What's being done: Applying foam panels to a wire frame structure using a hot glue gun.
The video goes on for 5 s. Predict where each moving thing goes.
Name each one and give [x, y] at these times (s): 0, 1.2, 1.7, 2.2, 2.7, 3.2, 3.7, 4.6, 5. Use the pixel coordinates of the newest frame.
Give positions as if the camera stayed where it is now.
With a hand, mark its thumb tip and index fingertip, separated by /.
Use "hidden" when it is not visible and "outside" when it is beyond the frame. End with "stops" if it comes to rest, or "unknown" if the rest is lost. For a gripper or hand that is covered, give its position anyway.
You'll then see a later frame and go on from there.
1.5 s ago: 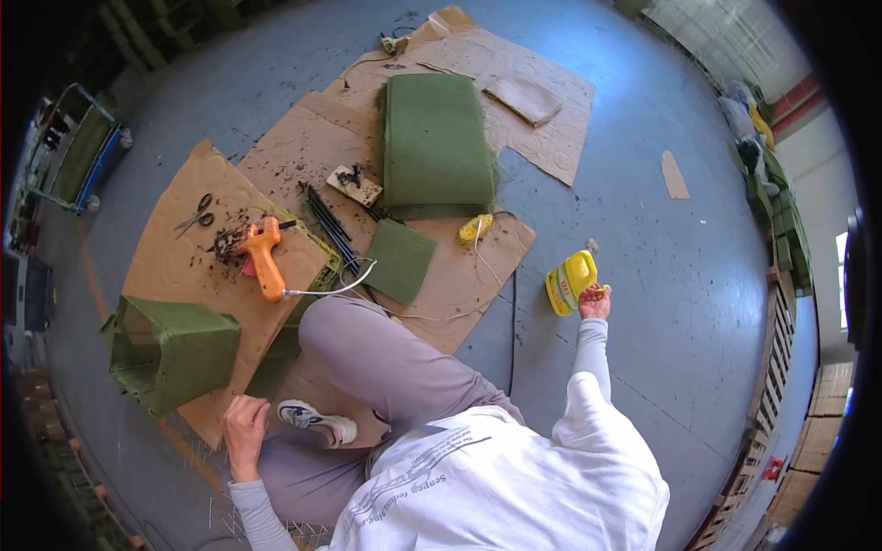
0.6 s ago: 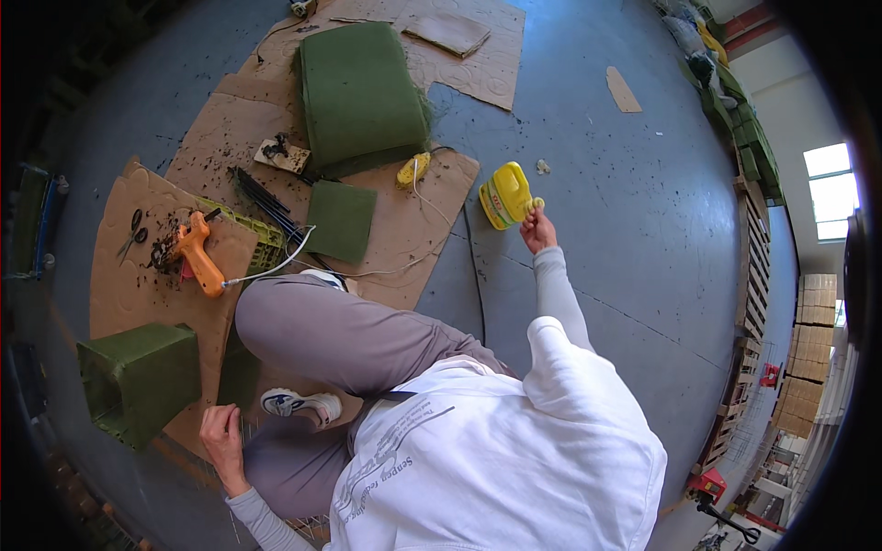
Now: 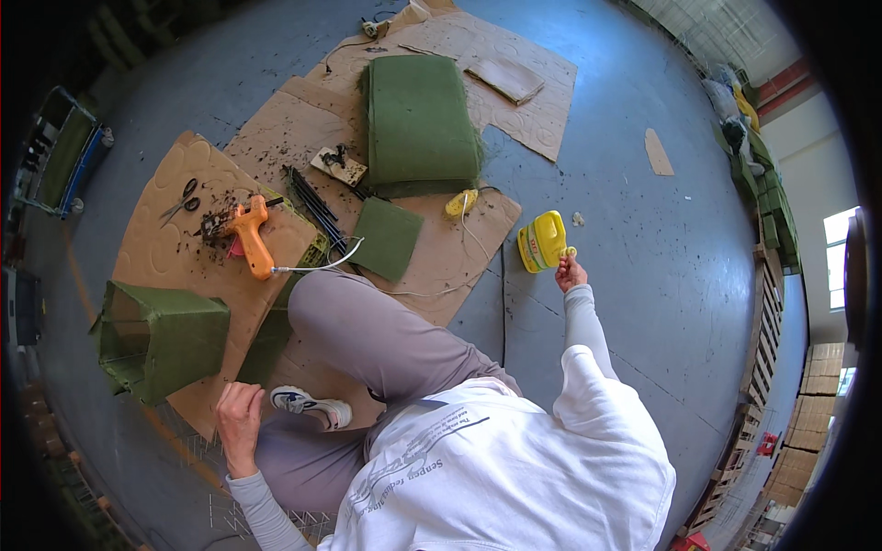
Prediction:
green foam-covered wire basket: [161, 339] [161, 339] [161, 339] [161, 339] [161, 339] [161, 339] [149, 330] [144, 326] [143, 323]
yellow plastic jug: [543, 241] [528, 260] stops
left hand: [259, 394]/[255, 390] [297, 288]/[228, 222] [231, 383]/[185, 289] [305, 401]/[230, 300] [321, 404]/[232, 305] [203, 387]/[187, 379] [179, 372]/[170, 371] [160, 372]/[154, 364] [163, 354]/[158, 353]
right hand: [571, 249]/[562, 257] [237, 227]/[214, 205] [204, 309]/[170, 253] [212, 269]/[167, 251] [229, 258]/[174, 265] [219, 356]/[188, 359] [197, 347]/[164, 349] [175, 335]/[165, 339] [171, 338]/[167, 339]

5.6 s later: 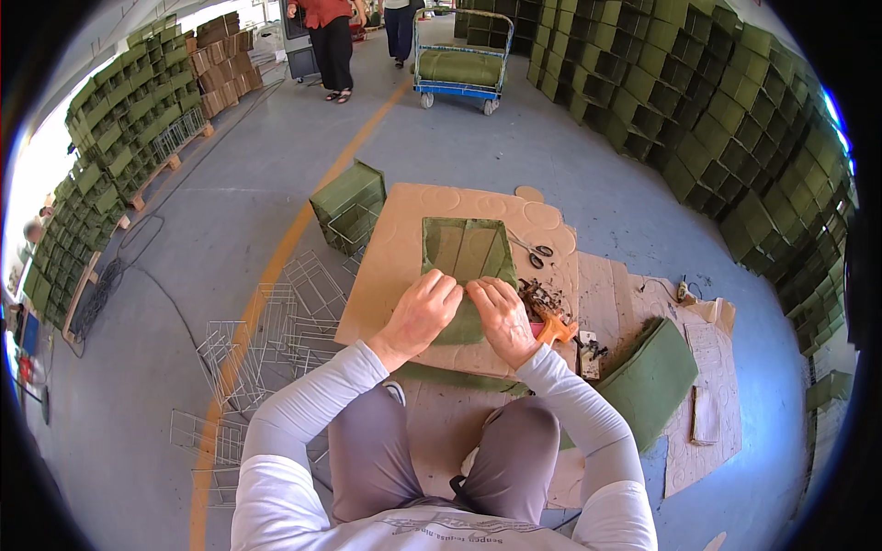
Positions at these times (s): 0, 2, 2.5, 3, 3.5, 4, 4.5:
left hand: [447, 305]/[456, 290] [438, 314]/[448, 296] [455, 321]/[468, 304] [453, 321]/[468, 306] [465, 313]/[473, 300] [485, 302]/[483, 296] [443, 296]/[454, 285]
right hand: [480, 307]/[473, 282] [476, 289]/[475, 282] [497, 281]/[496, 281] [492, 279]/[491, 279] [490, 280]/[489, 280] [496, 280]/[493, 280] [476, 307]/[478, 294]

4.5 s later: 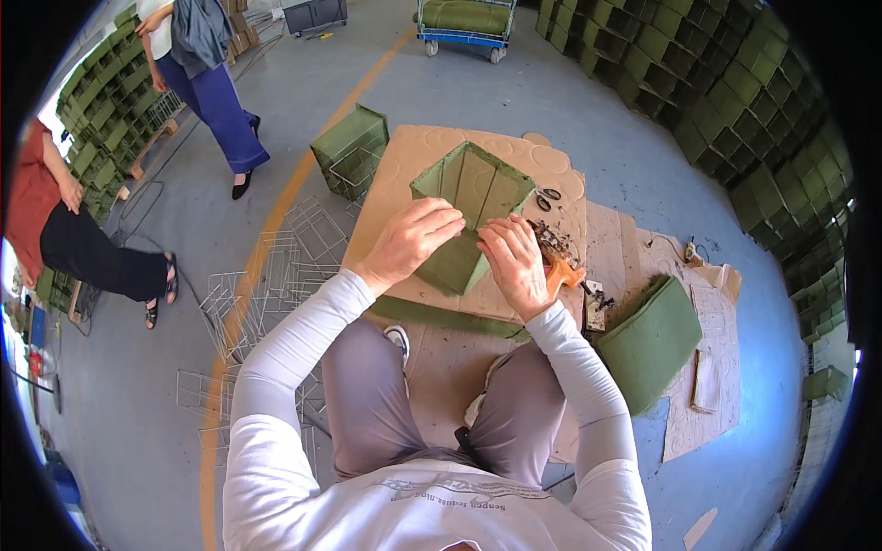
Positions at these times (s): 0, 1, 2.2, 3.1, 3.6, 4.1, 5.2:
left hand: [446, 234]/[458, 222] [457, 229]/[462, 219] [459, 231]/[471, 217] [490, 241]/[504, 227] [480, 250]/[484, 240] [486, 258]/[487, 235] [499, 245]/[493, 247]
right hand: [480, 246]/[483, 232] [482, 237]/[480, 221] [512, 222]/[504, 211] [528, 242]/[520, 225] [515, 261]/[502, 245] [521, 241]/[514, 223] [524, 238]/[516, 227]

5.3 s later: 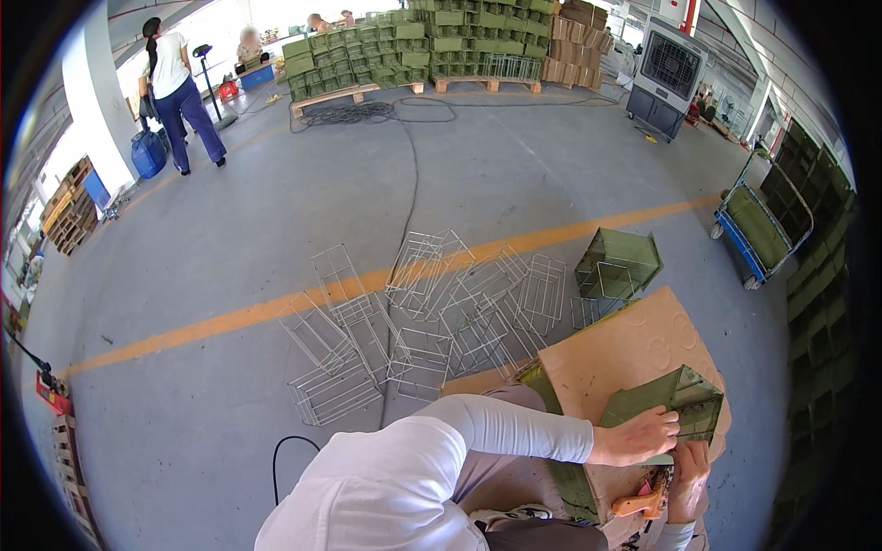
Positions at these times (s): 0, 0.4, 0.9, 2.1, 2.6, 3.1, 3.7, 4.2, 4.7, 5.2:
left hand: [660, 450]/[656, 447] [660, 452]/[657, 446] [658, 449]/[655, 446] [653, 437]/[657, 428] [656, 453]/[663, 443] [655, 450]/[651, 445] [659, 450]/[657, 445] [662, 448]/[663, 443] [663, 451]/[659, 447] [661, 453]/[657, 446]
right hand: [674, 460]/[678, 451] [674, 455]/[677, 451] [673, 452]/[673, 450] [661, 442]/[665, 433] [675, 447]/[679, 440] [672, 449]/[671, 445] [681, 455]/[683, 445] [686, 458]/[686, 448] [681, 457]/[681, 448] [676, 456]/[677, 448]

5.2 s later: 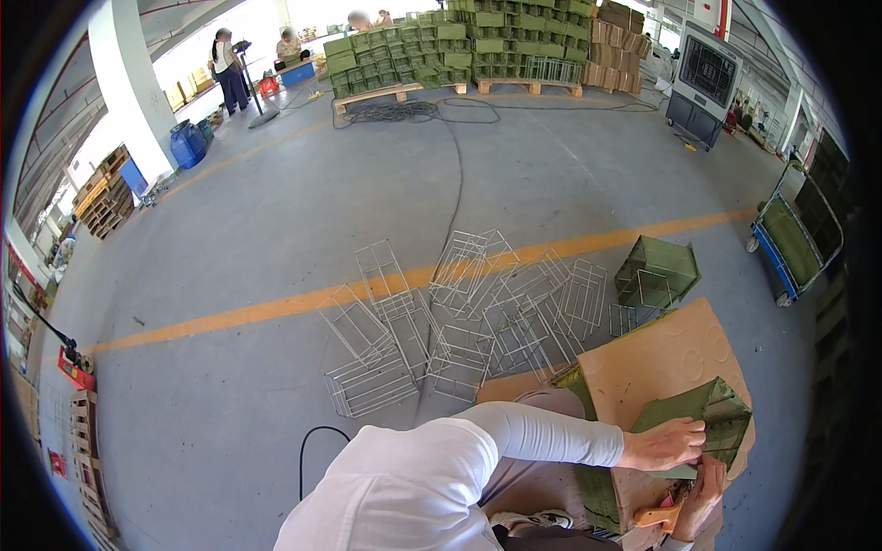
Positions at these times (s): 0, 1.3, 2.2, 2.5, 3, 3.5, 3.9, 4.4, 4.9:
green foam-covered wire basket: [697, 423] [710, 437] [707, 439] [693, 442] stops
left hand: [689, 464]/[685, 458] [682, 452]/[697, 446] [668, 470]/[679, 464] [661, 478]/[668, 472] [667, 473]/[670, 468] [664, 476]/[667, 471] [664, 477]/[667, 472] [664, 482]/[666, 476] [660, 484]/[664, 477]
right hand: [702, 469]/[704, 461] [705, 478]/[718, 464] [734, 413]/[745, 394] [715, 413]/[716, 409] [721, 416]/[724, 409] [716, 414]/[718, 401] [714, 411]/[716, 400] [710, 410]/[713, 400] [713, 412]/[719, 407]

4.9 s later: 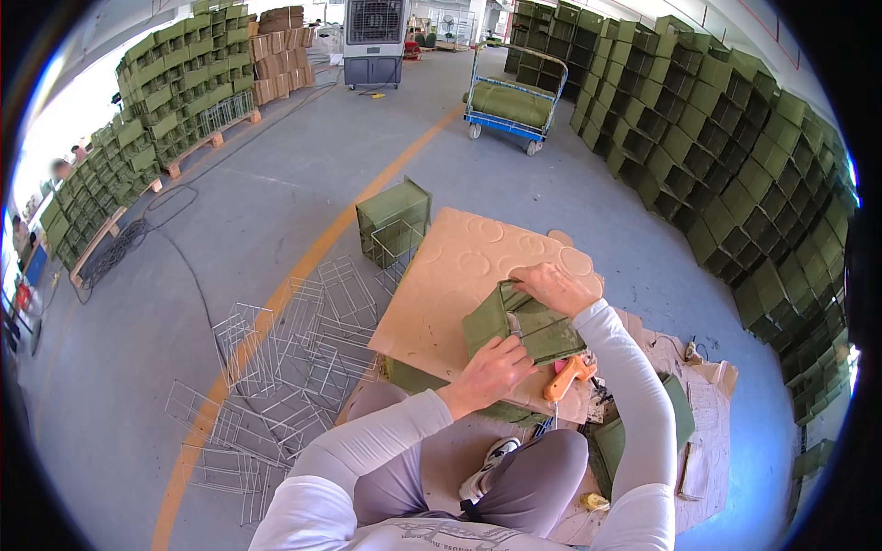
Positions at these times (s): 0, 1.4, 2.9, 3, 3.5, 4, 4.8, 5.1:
left hand: [529, 372]/[525, 366] [540, 370]/[531, 365] [546, 372]/[534, 369] stops
right hand: [517, 288]/[519, 279] [530, 282]/[528, 279] [563, 280]/[555, 272] [564, 280]/[556, 273] [575, 278]/[569, 271] [581, 276]/[578, 268] [584, 285]/[593, 295] [589, 296]/[591, 292]

